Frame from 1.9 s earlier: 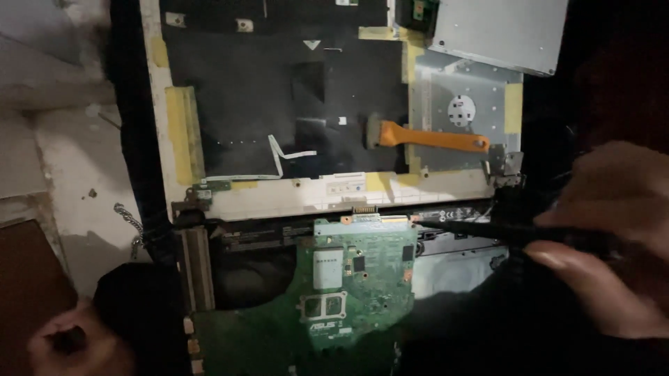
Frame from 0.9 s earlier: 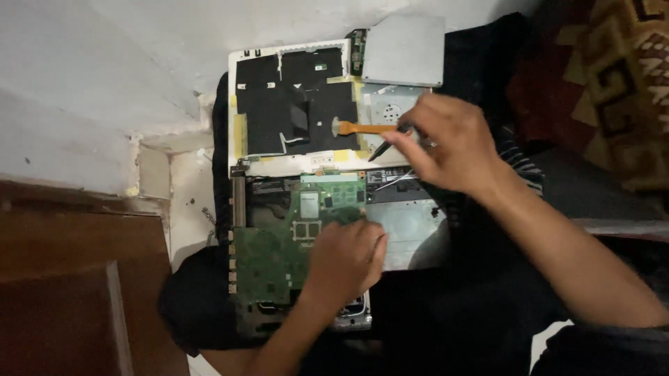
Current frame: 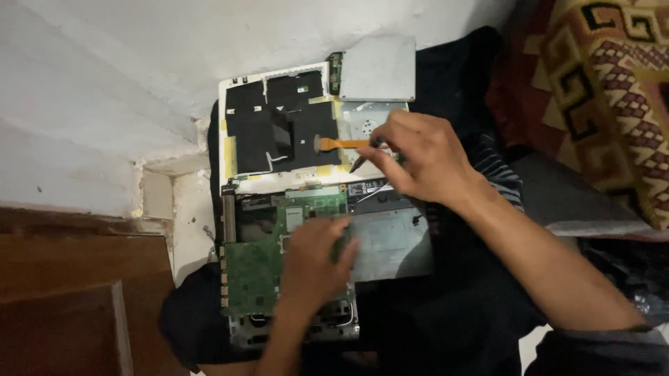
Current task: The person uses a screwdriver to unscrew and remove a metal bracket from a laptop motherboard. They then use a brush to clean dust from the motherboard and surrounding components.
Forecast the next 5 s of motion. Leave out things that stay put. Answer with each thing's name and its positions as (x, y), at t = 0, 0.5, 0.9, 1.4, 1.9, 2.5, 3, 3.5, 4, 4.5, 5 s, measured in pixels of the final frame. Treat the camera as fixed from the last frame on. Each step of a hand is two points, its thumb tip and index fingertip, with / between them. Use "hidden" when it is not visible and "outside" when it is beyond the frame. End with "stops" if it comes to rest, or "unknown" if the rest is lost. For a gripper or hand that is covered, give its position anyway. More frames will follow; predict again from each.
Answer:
black screwdriver: (368, 151) (358, 144) (354, 157) (350, 159) (354, 153) stops
green laptop motherboard: (284, 251) (284, 251) (284, 251) (296, 252) (290, 250) (273, 249) (283, 249) (318, 114) (285, 225) (297, 246) (305, 246)
left hand: (355, 241)/(348, 222) (279, 285)/(227, 250) (302, 299)/(233, 252) (289, 299)/(234, 251) (281, 301)/(217, 254) (263, 307)/(187, 265) (257, 319)/(195, 256) (232, 297)/(214, 238) (224, 276)/(233, 273) (232, 266)/(227, 248) (232, 255)/(231, 248)
right hand: (363, 149)/(377, 146) (370, 144)/(373, 141) (368, 162)/(371, 159) (365, 163)/(359, 154) (369, 154)/(363, 149) (343, 176)/(334, 133) (326, 203)/(308, 195) (371, 160)/(420, 172) (337, 228)/(377, 221) (342, 254)/(356, 257) (346, 211)/(355, 210)

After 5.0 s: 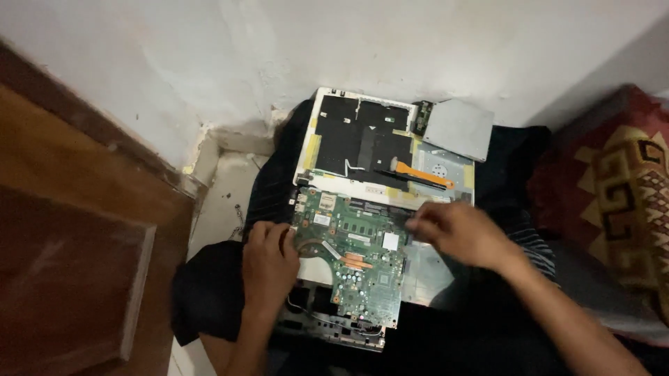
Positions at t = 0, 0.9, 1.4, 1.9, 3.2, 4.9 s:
black screwdriver: (411, 178) (404, 173) (407, 178) (391, 162) (397, 168) (424, 169)
orange-handled brush: (420, 173) (420, 173) (420, 173) (420, 173) (427, 151) (417, 155)
left hand: (288, 234)/(287, 227) (206, 357)/(200, 369) unknown
right hand: (412, 227)/(415, 230) (425, 187)/(434, 180) (437, 192)/(428, 184) (413, 172)/(415, 168) (433, 154)/(434, 146) (440, 180)/(437, 170)

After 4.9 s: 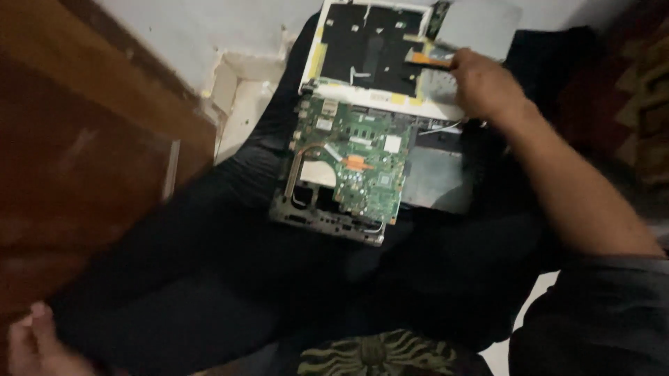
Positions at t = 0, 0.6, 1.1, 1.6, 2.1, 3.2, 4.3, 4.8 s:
black screwdriver: (437, 68) (440, 62) (442, 64) (431, 62) (447, 74) (412, 93) (394, 88) (391, 85)
right hand: (453, 80)/(452, 71) (450, 68)/(455, 62) (452, 68)/(452, 65) (440, 67)/(436, 63) (453, 80)/(456, 78) (418, 114)/(425, 110) (404, 108)/(401, 94) (396, 100)/(398, 88)

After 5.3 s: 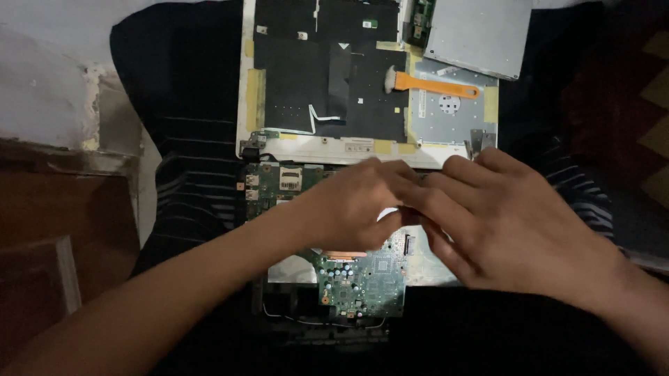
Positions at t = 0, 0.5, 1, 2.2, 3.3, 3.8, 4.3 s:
black screwdriver: (416, 213) (410, 206) (425, 208) (438, 210) (488, 219) (515, 214) (470, 229)
left hand: (415, 225)/(423, 221) (427, 217)/(426, 208) (420, 216)/(420, 212) (374, 209)/(385, 203) (425, 246)/(426, 218) (427, 242)/(417, 242) (370, 249)/(387, 220)
right hand: (417, 221)/(405, 189) (411, 219)/(401, 176) (424, 221)/(414, 194) (439, 222)/(442, 210) (503, 226)/(500, 213) (527, 216)/(527, 199) (483, 244)/(477, 223)

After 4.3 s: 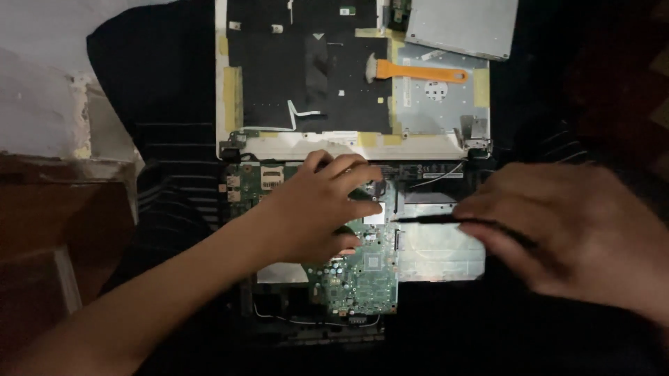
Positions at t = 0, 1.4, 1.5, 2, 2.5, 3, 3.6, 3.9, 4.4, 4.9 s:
black screwdriver: (452, 219) (415, 221) (414, 224) (407, 226) (408, 237) (407, 238) (408, 237) (407, 239) (385, 240) (375, 241)
left hand: (358, 243)/(375, 213) (363, 224)/(371, 200) (361, 225)/(371, 200) (363, 221)/(368, 194) (364, 223)/(369, 196) (364, 223)/(367, 196) (364, 224)/(364, 199) (364, 222)/(368, 196) (377, 237)/(384, 202) (383, 240)/(377, 239)
right hand: (465, 235)/(458, 213) (432, 239)/(425, 215) (426, 238)/(422, 221) (418, 244)/(417, 231) (413, 247)/(416, 239) (415, 251)/(419, 243) (414, 249)/(418, 242) (410, 252)/(421, 246) (397, 249)/(393, 240) (398, 252)/(397, 248)

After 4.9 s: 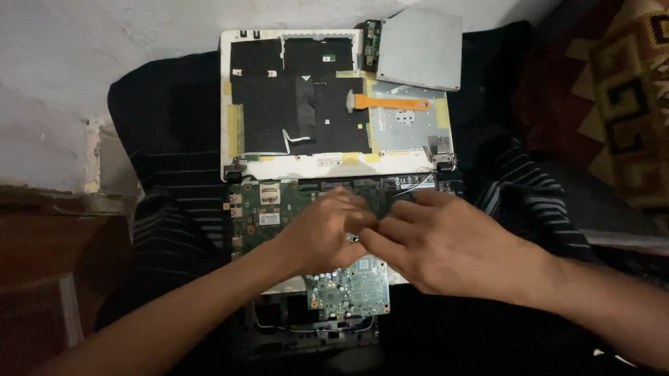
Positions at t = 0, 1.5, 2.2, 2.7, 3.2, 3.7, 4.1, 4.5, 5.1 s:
black screwdriver: (362, 238) (364, 228) (367, 230) (370, 233) (373, 234) (361, 233) (362, 230) (363, 231) (397, 221)
left hand: (370, 242)/(365, 242) (388, 240)/(384, 219) (381, 237)/(389, 229) (388, 246)/(378, 236) (387, 242)/(375, 235) (391, 249)/(373, 236) (388, 248)/(376, 239) (393, 244)/(372, 231) (362, 225)/(375, 214)
right hand: (381, 246)/(380, 243) (379, 234)/(376, 226) (386, 233)/(380, 239) (366, 248)/(352, 211) (367, 251)/(369, 225) (372, 248)/(364, 231) (380, 242)/(368, 230) (376, 243)/(362, 224) (408, 227)/(397, 208)

